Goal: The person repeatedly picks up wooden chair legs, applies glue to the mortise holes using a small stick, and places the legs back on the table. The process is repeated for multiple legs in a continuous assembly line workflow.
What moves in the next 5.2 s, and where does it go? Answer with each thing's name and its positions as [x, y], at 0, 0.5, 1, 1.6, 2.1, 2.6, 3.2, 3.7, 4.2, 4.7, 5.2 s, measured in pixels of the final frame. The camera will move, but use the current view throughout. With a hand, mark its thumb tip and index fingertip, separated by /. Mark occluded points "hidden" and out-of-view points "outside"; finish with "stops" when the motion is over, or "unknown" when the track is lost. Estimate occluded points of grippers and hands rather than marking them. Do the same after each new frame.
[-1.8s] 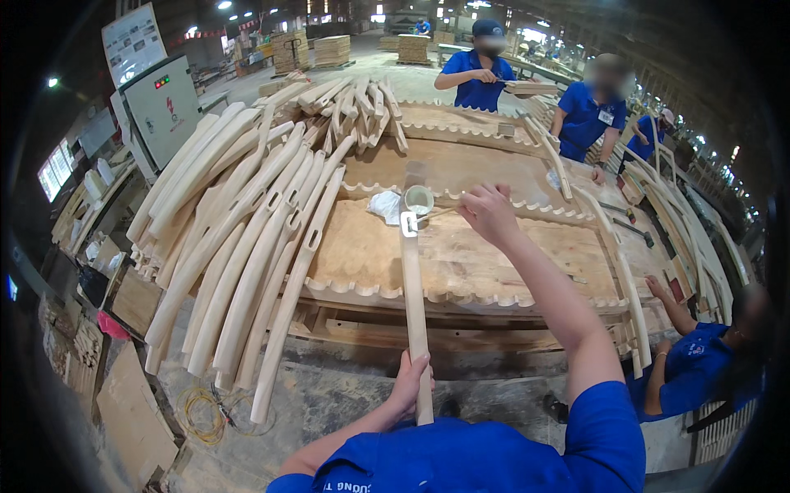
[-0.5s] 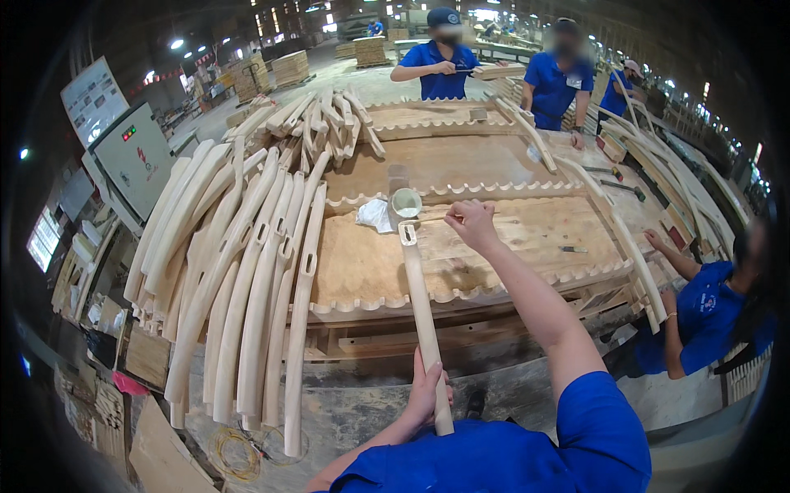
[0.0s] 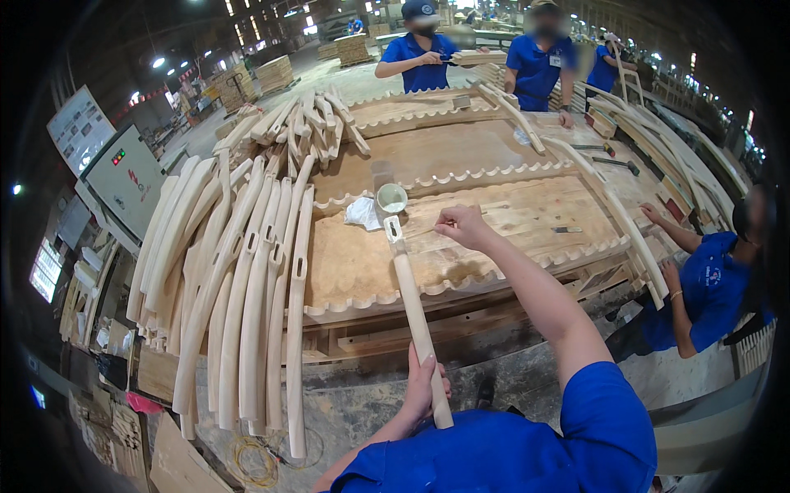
thin glue stick: [432, 229] [418, 212] [417, 218] [446, 245] [637, 289] [676, 330] [669, 319] [633, 294] [516, 294] [509, 306] [532, 306]
short wooden leg with end mortise: [417, 318] [416, 317] [416, 317] [424, 312] [564, 216] [596, 192] [601, 203] [603, 193] hidden hidden hidden
left hand: [431, 357]/[416, 338] [431, 355]/[416, 338] [430, 356]/[416, 337] [438, 358]/[423, 345] [547, 256]/[530, 238] [597, 206]/[582, 197] [600, 206]/[575, 193] [527, 223]/[515, 209] [256, 315]/[239, 302] [171, 259]/[154, 236] unknown
right hand: [434, 226]/[440, 226] [426, 210]/[431, 210] [424, 217]/[430, 217] [465, 248]/[463, 255] [638, 316]/[637, 314] [673, 353]/[672, 352] [668, 340]/[668, 339] [640, 314]/[638, 313] [537, 313]/[533, 313] [523, 335]/[519, 334] [543, 334]/[539, 333]

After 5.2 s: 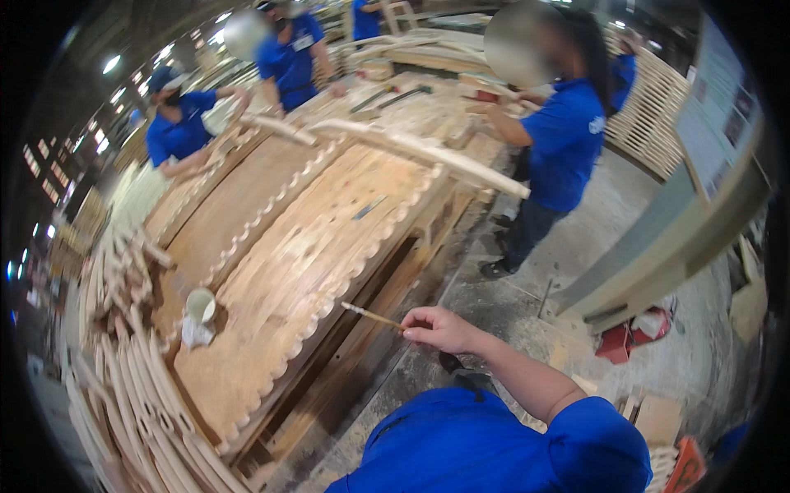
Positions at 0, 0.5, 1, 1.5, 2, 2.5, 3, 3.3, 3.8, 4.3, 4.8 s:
thin glue stick: [375, 317] [359, 251] [423, 213] [357, 227] [206, 284] [212, 294] [222, 288] [221, 294] [214, 287] [209, 311] [210, 312]
short wooden leg with end mortise: hidden [182, 327] [247, 301] [280, 350] [273, 401] [281, 396] stops
right hand: [406, 334]/[403, 334] [388, 265]/[385, 268] [442, 227]/[439, 229] [380, 223]/[378, 228] [216, 265]/[216, 264] [218, 279]/[216, 279] [234, 281]/[237, 280] [232, 284]/[234, 281] [224, 283]/[224, 280] [218, 299]/[219, 296] [220, 300]/[222, 297]

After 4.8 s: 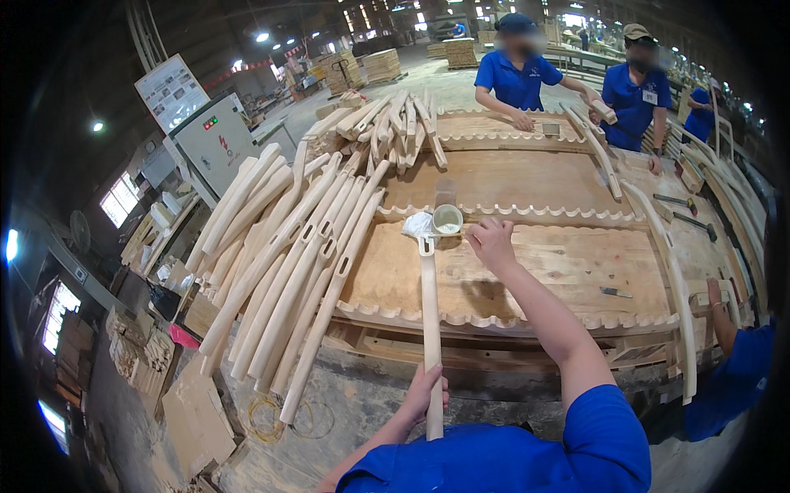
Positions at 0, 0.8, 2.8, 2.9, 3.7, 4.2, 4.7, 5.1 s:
thin glue stick: [453, 234] [451, 238] [428, 222] [445, 217] [451, 240] [461, 253] [630, 284] [697, 403]
short wooden leg with end mortise: [431, 333] [431, 336] [431, 333] [431, 334] [430, 335] [431, 333] [548, 300] [646, 274]
left hand: [438, 365]/[438, 367] [439, 365]/[439, 369] [439, 368]/[422, 345] [439, 367]/[424, 345] [439, 368]/[426, 345] [442, 370]/[428, 346] [555, 348]/[545, 305] [657, 285]/[642, 261]
right hand: [468, 235]/[472, 235] [468, 240]/[471, 240] [437, 209]/[437, 212] [459, 209]/[459, 208] [467, 242]/[471, 243] [473, 256]/[477, 258] [629, 317]/[630, 320] [688, 415]/[687, 418]

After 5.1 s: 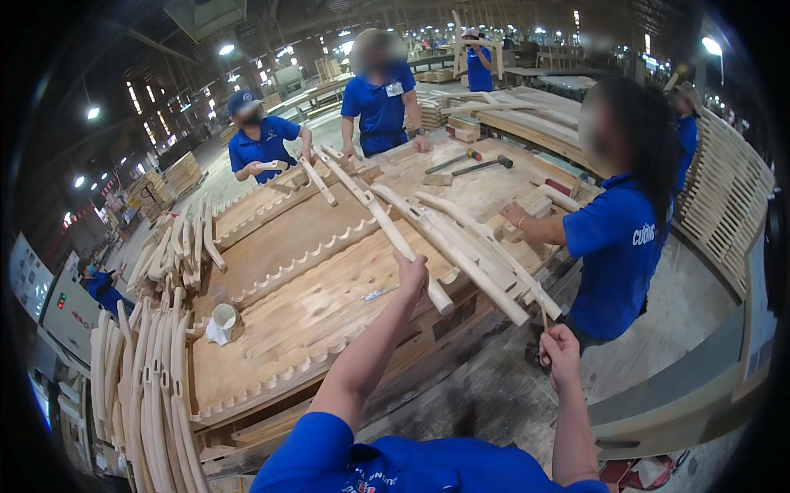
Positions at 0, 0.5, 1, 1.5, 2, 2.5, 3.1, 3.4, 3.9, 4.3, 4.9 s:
thin glue stick: [544, 320] [512, 309] [308, 356] [265, 364] [231, 306] [235, 305] [246, 314] [250, 310] [244, 316] [237, 308] [238, 347]
short wooden leg with end mortise: [409, 255] [416, 237] stops
long curved wooden chair leg: [138, 367] [138, 367] [138, 367] [139, 381] [183, 368] [226, 376] [232, 381] [224, 374] [222, 375] [227, 367] [228, 366]
left hand: [424, 257]/[401, 247] [395, 281]/[383, 267] [164, 430]/[145, 420] [147, 447]/[143, 445] [238, 473]/[233, 468] [298, 454]/[294, 452] [301, 450]/[296, 451] [295, 452]/[290, 450] [294, 443]/[297, 442] stops
right hand: [542, 336]/[545, 339] [510, 326]/[513, 325] [322, 365]/[322, 366] [278, 369]/[279, 372] [240, 298]/[243, 298] [241, 301]/[242, 299] [256, 312]/[259, 309] [260, 309]/[263, 306] [253, 315]/[256, 311] [247, 307]/[251, 306] [241, 336]/[252, 337]

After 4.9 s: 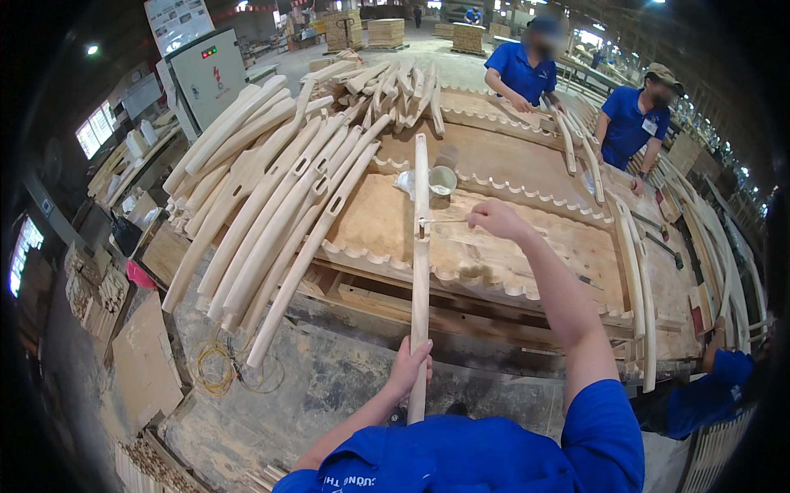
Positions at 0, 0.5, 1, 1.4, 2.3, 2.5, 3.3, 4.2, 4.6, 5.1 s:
thin glue stick: [449, 221] [445, 224] [444, 224] [442, 230] [447, 235] [444, 236] [422, 204] [420, 207] [438, 209] [448, 221]
left hand: [429, 341]/[425, 345] [423, 343]/[419, 346] [422, 344]/[417, 345] [422, 343]/[417, 345] [424, 342]/[418, 345] [422, 342]/[417, 346] [427, 344]/[414, 323] [426, 344]/[409, 320] stops
right hand: [467, 216]/[471, 224] [457, 228]/[463, 229] [459, 226]/[466, 228] [456, 233]/[463, 234] [463, 240]/[469, 241] [461, 238]/[467, 239] [429, 201]/[432, 203] [424, 189]/[426, 189] [458, 211]/[464, 210] [460, 224]/[467, 227]

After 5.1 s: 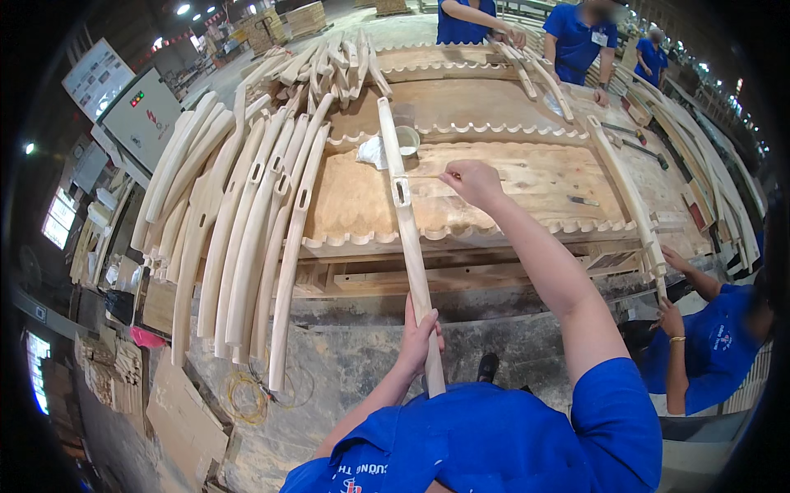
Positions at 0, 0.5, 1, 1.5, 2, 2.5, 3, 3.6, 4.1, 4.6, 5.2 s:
thin glue stick: [428, 177] [425, 197] [426, 218] [623, 225] [704, 295] [704, 296] [658, 251] [519, 222] [507, 208] [479, 157] [410, 115]
long curved wooden chair leg: [401, 192] [399, 193] [394, 193] [518, 137] [631, 151] [624, 194] [635, 186] stops
long curved wooden chair leg: [204, 216] [204, 216] [204, 216] [204, 216] [204, 216] [204, 216] [204, 216] [198, 220] [186, 174] [344, 205] [392, 201]
left hand: [434, 313]/[416, 292] [435, 313]/[414, 291] [439, 314]/[425, 297] [565, 280]/[551, 273] [659, 247]/[648, 245] [655, 240]/[650, 249] [441, 205]/[429, 196] [195, 283]/[179, 265] [183, 261]/[169, 232] [373, 322]/[354, 298] [412, 311]/[409, 305]
right hand: [441, 176]/[450, 178] [441, 201]/[452, 201] [449, 219]/[457, 218] [628, 251]/[621, 253] [697, 313]/[692, 313] [697, 316]/[692, 315] [658, 267]/[652, 266] [528, 250]/[523, 256] [517, 232]/[512, 237] [504, 167]/[500, 171] [429, 124]/[427, 124]

